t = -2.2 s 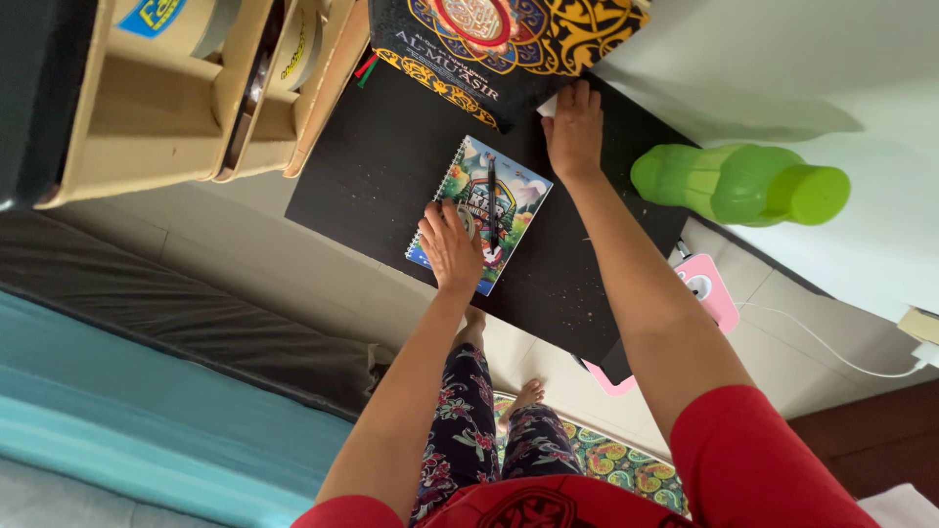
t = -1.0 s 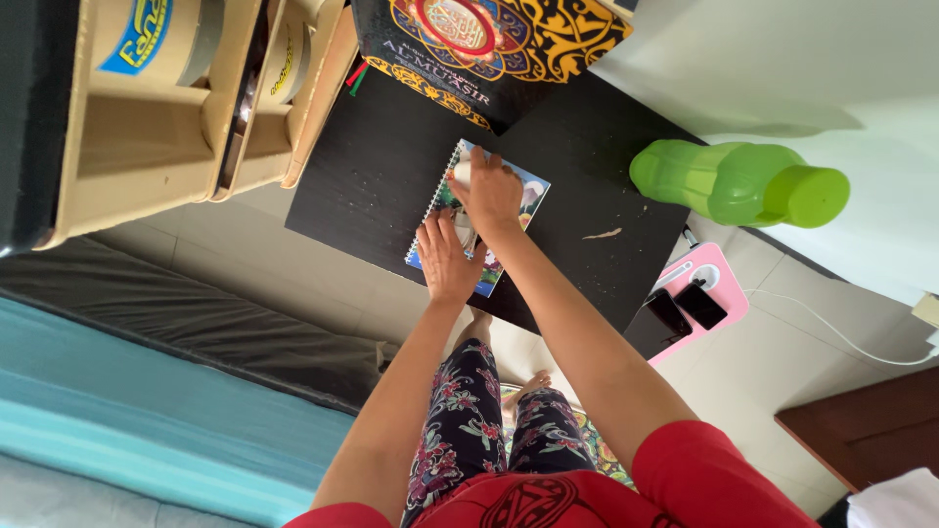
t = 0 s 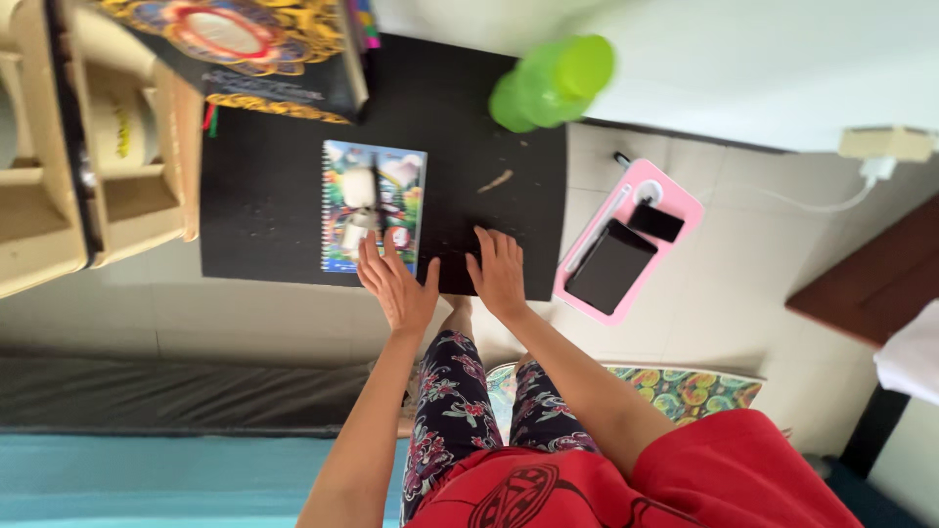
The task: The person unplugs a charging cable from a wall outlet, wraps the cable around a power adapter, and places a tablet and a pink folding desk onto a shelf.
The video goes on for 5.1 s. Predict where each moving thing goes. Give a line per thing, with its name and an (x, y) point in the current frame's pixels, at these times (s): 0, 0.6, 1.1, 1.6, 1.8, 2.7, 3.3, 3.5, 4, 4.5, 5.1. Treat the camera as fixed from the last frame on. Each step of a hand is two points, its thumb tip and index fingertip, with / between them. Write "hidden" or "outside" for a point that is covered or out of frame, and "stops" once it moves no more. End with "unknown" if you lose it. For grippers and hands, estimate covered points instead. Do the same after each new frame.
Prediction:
white power adapter with cable: (877, 169) (877, 169) (877, 169) (877, 169) (877, 169) (846, 169) (812, 373) (849, 426) outside outside outside
left hand: (436, 258)/(387, 230) (601, 355)/(583, 326) (705, 383)/(705, 349) (758, 328)/(761, 292) (775, 314)/(777, 281) (792, 330)/(771, 307) (800, 355)/(770, 341) (810, 410)/(794, 394) outside outside outside
right hand: (470, 255)/(478, 227) (667, 373)/(680, 361) (761, 383)/(764, 379) (841, 279)/(826, 276) (862, 241)/(844, 238) (845, 159)/(831, 151) (780, 352)/(801, 327) (823, 428)/(849, 401) outside outside outside

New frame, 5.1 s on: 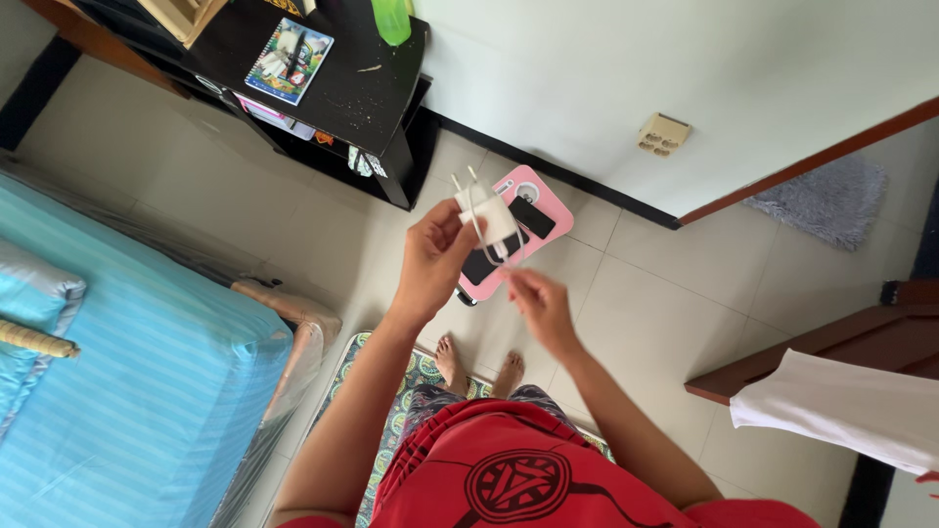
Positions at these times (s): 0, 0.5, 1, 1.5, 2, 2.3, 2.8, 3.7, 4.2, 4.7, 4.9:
white power adapter with cable: (489, 219) (480, 256) (491, 232) (480, 278) (479, 242) (486, 294) (477, 231) (504, 296) (502, 272) (530, 285) (529, 272)
left hand: (480, 222)/(486, 200) (481, 267)/(477, 253) (481, 237)/(487, 227) (480, 287)/(472, 274) (473, 246)/(475, 246) (474, 297)/(479, 289) (466, 232)/(465, 224) (493, 294)/(497, 287) (486, 273)/(478, 235) (517, 285)/(514, 254) (515, 274)/(507, 241)
right hand: (513, 280)/(500, 273) (512, 240)/(517, 235) (495, 294)/(484, 301) (516, 242)/(527, 236) (497, 296)/(490, 304) (523, 250)/(526, 249) (500, 280)/(495, 271) (524, 244)/(524, 244) (526, 278)/(529, 273) (535, 287)/(533, 283) (529, 300)/(533, 285)

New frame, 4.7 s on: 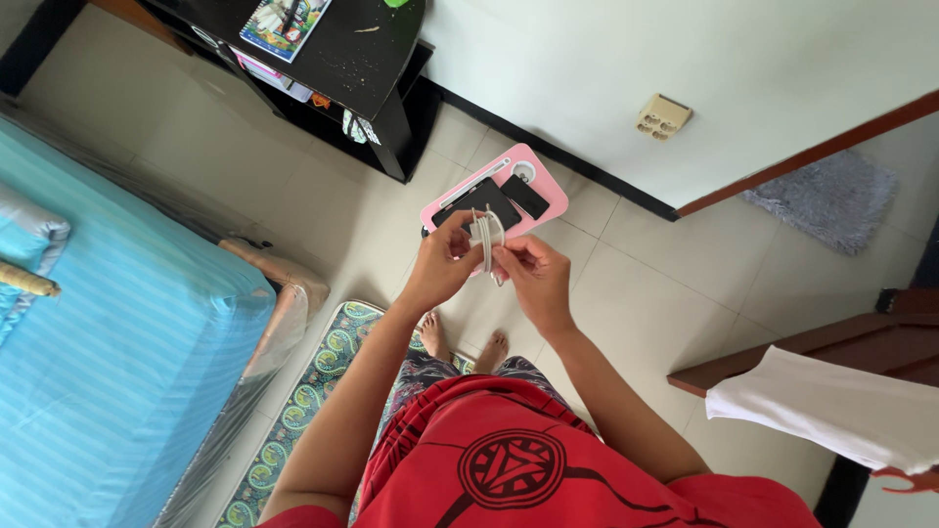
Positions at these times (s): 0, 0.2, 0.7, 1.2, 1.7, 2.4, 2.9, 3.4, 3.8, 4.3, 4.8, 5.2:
white power adapter with cable: (487, 242) (486, 228) (408, 202) (194, 139) (140, 93) (302, 33) stops
left hand: (482, 247)/(482, 216) (481, 236)/(476, 203) (425, 212)/(405, 186) (254, 166)/(234, 139) (200, 125)/(174, 98) (262, 48)/(243, 48) (275, 67)/(262, 71) (280, 88)/(266, 92) (285, 160)/(271, 155) (346, 242)/(333, 236) (422, 256)/(407, 263) (458, 241)/(448, 251)
right hand: (500, 250)/(499, 247) (490, 262)/(496, 246) (430, 245)/(442, 218) (264, 217)/(272, 166) (220, 141)/(226, 115) (325, 58)/(334, 68) (325, 52)/(335, 68) (335, 67)/(359, 63) (386, 167)/(402, 165) (468, 275)/(478, 278) (529, 250)/(538, 246) (537, 226)/(546, 211)

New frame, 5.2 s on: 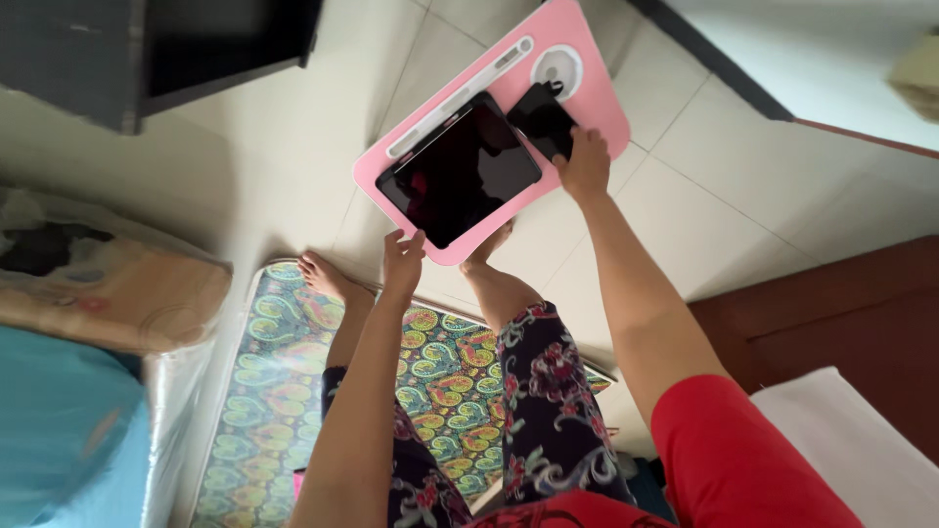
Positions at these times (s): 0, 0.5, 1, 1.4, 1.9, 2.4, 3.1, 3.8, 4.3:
black smartphone: (546, 123) (544, 135) (458, 249) (159, 493) outside outside outside outside outside
left hand: (421, 232)/(403, 230) (440, 254)/(427, 254) (480, 320)/(427, 238) (308, 481)/(148, 392) outside outside outside outside (120, 380)/(32, 310)
right hand: (556, 159)/(576, 130) (550, 151)/(567, 138) (480, 253)/(503, 211) (267, 410)/(280, 349) outside outside outside outside (318, 272)/(326, 267)

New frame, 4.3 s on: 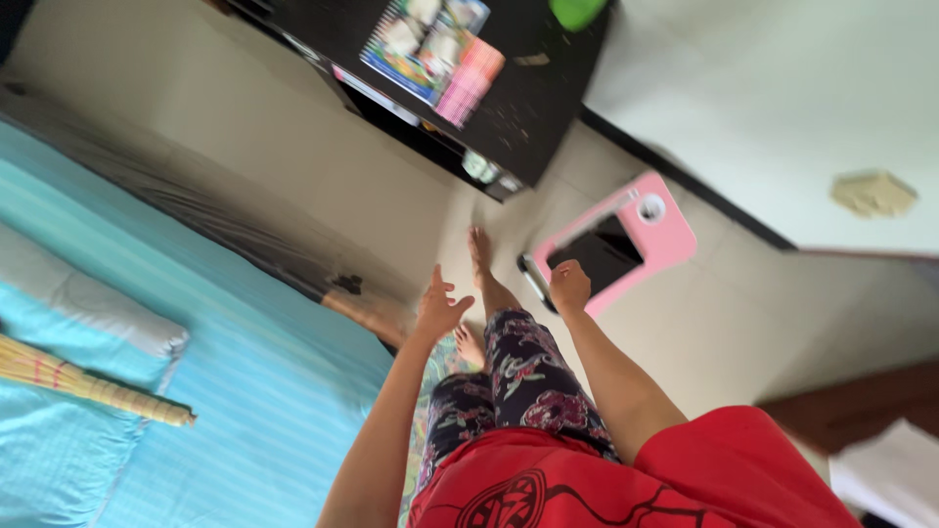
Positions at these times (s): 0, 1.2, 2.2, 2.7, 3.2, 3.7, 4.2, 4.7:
black tablet with folio cover: (597, 257) (597, 257) (593, 257) (618, 236) (631, 248) (516, 301) (399, 338) (274, 333)
small black and silver accessory: (648, 211) (648, 211) (647, 217) (661, 217) (664, 283) hidden hidden hidden
left hand: (472, 301)/(436, 265) (561, 310)/(531, 308) (545, 272)/(533, 281) (591, 245)/(584, 246) (593, 276)/(590, 291) (429, 359)/(443, 354) (247, 450)/(279, 423) (158, 428)/(201, 384)
right hand: (558, 268)/(559, 268) (658, 261)/(660, 259) (644, 235)/(642, 225) (653, 236)/(654, 222) (656, 282)/(662, 285) (566, 302)/(552, 304) (434, 319)/(423, 316) (464, 287)/(451, 259)

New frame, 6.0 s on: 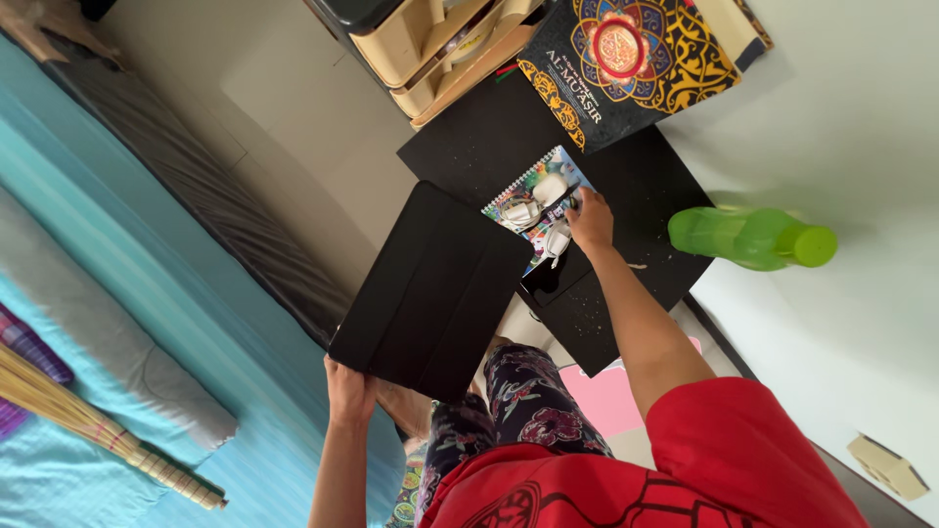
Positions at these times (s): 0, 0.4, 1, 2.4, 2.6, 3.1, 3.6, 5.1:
black tablet with folio cover: (430, 292) (446, 280) (449, 262) (463, 225) (459, 224) (456, 209) (448, 190) (477, 135)
left hand: (355, 338)/(367, 336) (339, 290)/(355, 279) (391, 70)/(465, 115) (471, 206)/(489, 244) (467, 209)/(481, 245) (446, 209)/(457, 236) (419, 164)/(425, 172) (448, 202)/(453, 165)
right hand: (568, 211)/(581, 189) (515, 314)/(498, 328) (492, 265)/(484, 227) (519, 245)/(550, 223) (510, 245)/(541, 225) (500, 233)/(532, 221) (480, 215)/(508, 208) (449, 326)/(456, 322)

